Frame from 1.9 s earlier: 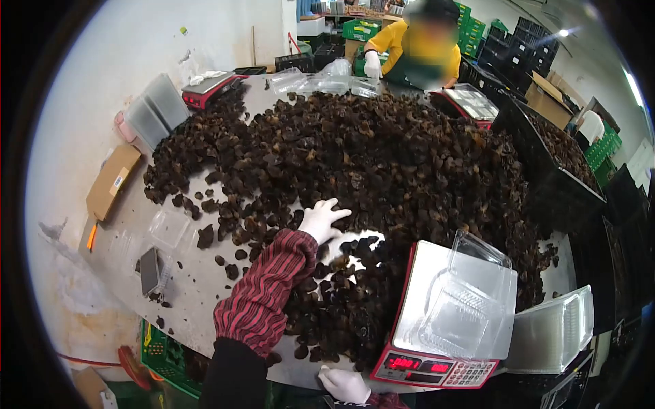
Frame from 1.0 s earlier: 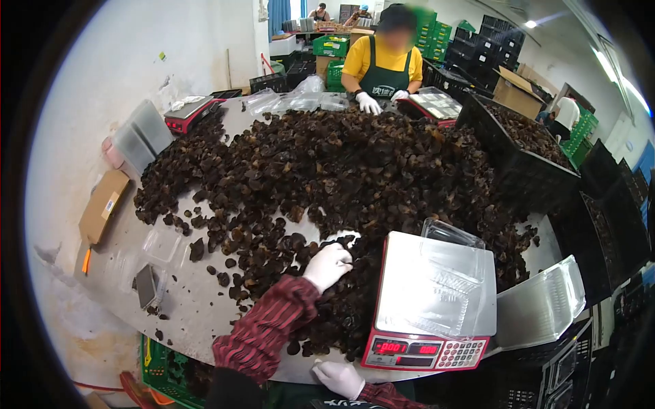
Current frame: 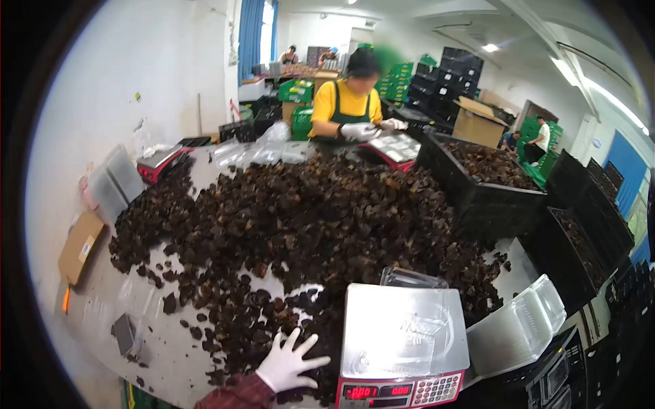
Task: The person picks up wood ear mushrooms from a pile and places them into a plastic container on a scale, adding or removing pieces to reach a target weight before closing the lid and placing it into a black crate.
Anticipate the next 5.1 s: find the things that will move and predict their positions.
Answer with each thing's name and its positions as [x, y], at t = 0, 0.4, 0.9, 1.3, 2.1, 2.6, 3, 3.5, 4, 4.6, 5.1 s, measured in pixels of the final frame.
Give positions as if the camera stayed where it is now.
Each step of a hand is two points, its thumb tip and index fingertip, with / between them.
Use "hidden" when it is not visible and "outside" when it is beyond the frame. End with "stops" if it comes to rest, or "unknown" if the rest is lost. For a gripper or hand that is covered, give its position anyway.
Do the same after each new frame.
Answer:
clear plastic clamshell container: [418, 325] [418, 325] [413, 327] [400, 316] [385, 325] [385, 325] [385, 325] [385, 325] [385, 325] [384, 327] [374, 321]
handful of wood ear mushrooms: hidden [279, 340] [333, 305] [396, 344] [379, 350] [379, 350] [379, 350] [379, 350] [379, 350] [379, 350] hidden
handful of wood ear mushrooms: hidden hidden hidden hidden hidden hidden hidden hidden hidden [258, 351] [390, 348]
left hand: [316, 383]/[327, 360] [278, 344]/[284, 331] [336, 318]/[342, 298] [397, 372]/[418, 344] [291, 300]/[293, 293] unknown
right hand: outside outside [447, 357]/[452, 348] [425, 356]/[424, 346] [502, 339]/[501, 333] unknown

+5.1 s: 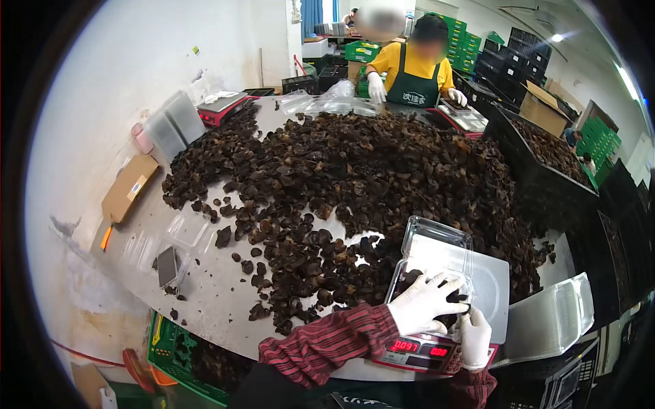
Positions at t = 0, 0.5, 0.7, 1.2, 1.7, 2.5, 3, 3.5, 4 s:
clear plastic clamshell container: [433, 274] [430, 279] [430, 279] [432, 276] [433, 281] [436, 279] [436, 279] [421, 278] [421, 296]
handful of wood ear mushrooms: [442, 304] [430, 297] [430, 297] hidden hidden hidden hidden hidden hidden
handful of wood ear mushrooms: hidden [333, 288] [327, 272] [452, 299] [445, 294] hidden hidden hidden hidden
left hand: [443, 322]/[462, 300] [336, 297]/[341, 283] [330, 273]/[330, 265] [448, 313]/[466, 293] [415, 302]/[427, 273] [355, 289]/[359, 281] [420, 282]/[443, 279] [403, 244]/[401, 223] [383, 315]/[386, 297]
right hand: [463, 312]/[461, 307] [484, 310]/[483, 305] [467, 313]/[472, 307] [464, 313]/[470, 306] [470, 310]/[477, 302] [481, 321]/[480, 316] [477, 324]/[476, 319] [473, 329]/[478, 316] [464, 327]/[452, 336]

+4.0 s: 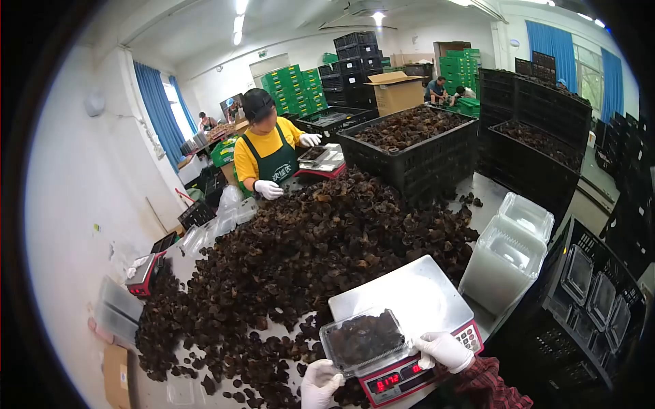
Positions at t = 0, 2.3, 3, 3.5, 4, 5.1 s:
clear plastic clamshell container: [363, 342] [575, 276] hidden hidden hidden hidden
clear plastic clamshell container: hidden hidden [514, 232] [424, 301] [426, 295] [426, 295]

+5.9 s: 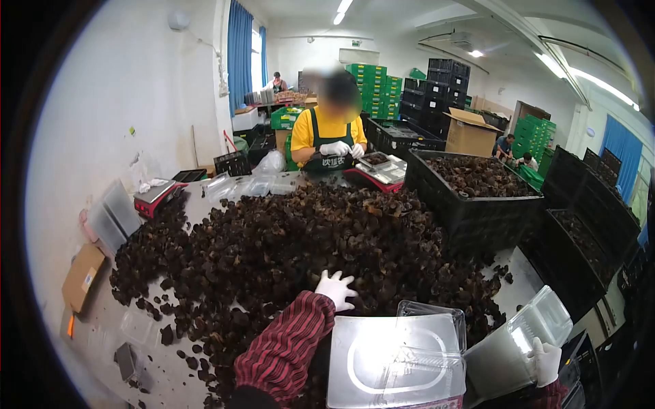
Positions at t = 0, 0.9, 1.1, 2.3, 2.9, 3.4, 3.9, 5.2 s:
clear plastic clamshell container: [430, 350] [430, 350] [430, 350] [430, 350] [430, 350] [388, 346] [386, 355] [373, 359]
handful of wood ear mushrooms: hidden hidden hidden hidden [254, 381] [393, 377] [395, 378] hidden
left hand: [349, 306]/[352, 295] [284, 382]/[286, 362] [276, 402]/[284, 387] [265, 373]/[260, 348] [253, 384]/[252, 379] [380, 394]/[388, 378] [257, 386]/[257, 370] [282, 376]/[286, 366]
right hand: [536, 339]/[530, 357] [540, 334]/[534, 353] [541, 333]/[533, 351] [546, 332]/[539, 347] [468, 390]/[481, 382] [416, 386]/[416, 381] [421, 385]/[422, 384] [429, 374]/[428, 365]

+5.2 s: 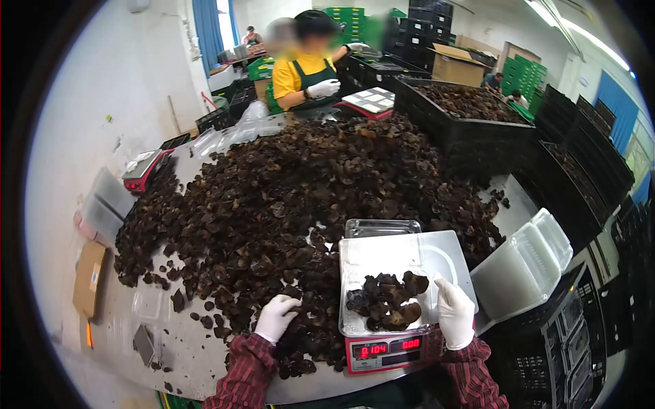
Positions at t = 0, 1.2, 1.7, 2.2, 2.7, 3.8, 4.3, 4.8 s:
left hand: [296, 314]/[299, 302] [296, 330]/[296, 312] [289, 328]/[288, 309] [275, 322]/[276, 316] [369, 315]/[375, 306] [317, 328]/[320, 308] [304, 305]/[310, 298] [415, 308]/[429, 298]
right hand: [442, 290]/[440, 280] [523, 213]/[530, 201] [540, 242]/[553, 229] [530, 256]/[531, 268] [531, 255]/[530, 269] [456, 314]/[454, 315] [453, 314]/[452, 316] [436, 295]/[437, 282]

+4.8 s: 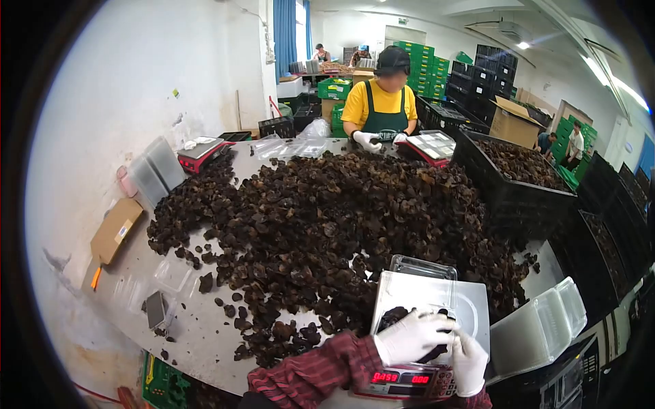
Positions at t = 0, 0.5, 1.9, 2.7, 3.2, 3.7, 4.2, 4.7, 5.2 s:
clear plastic clamshell container: [418, 312] [417, 316] [417, 316] [408, 336] [424, 344] [559, 400] [554, 396] hidden hidden
left hand: [438, 344]/[453, 338] [358, 283]/[364, 274] [399, 294]/[400, 286] [372, 363]/[375, 335] [376, 367]/[377, 341] [384, 391]/[391, 382] [375, 378]/[384, 355] [297, 282]/[295, 258] [322, 356]/[328, 340]
right hand: [458, 337]/[461, 326] [490, 345]/[488, 340] [457, 357]/[456, 360] [444, 358]/[433, 365] [463, 364]/[454, 370] [577, 398]/[573, 401] [590, 367]/[585, 375] [538, 327]/[542, 334] [540, 326]/[545, 338]

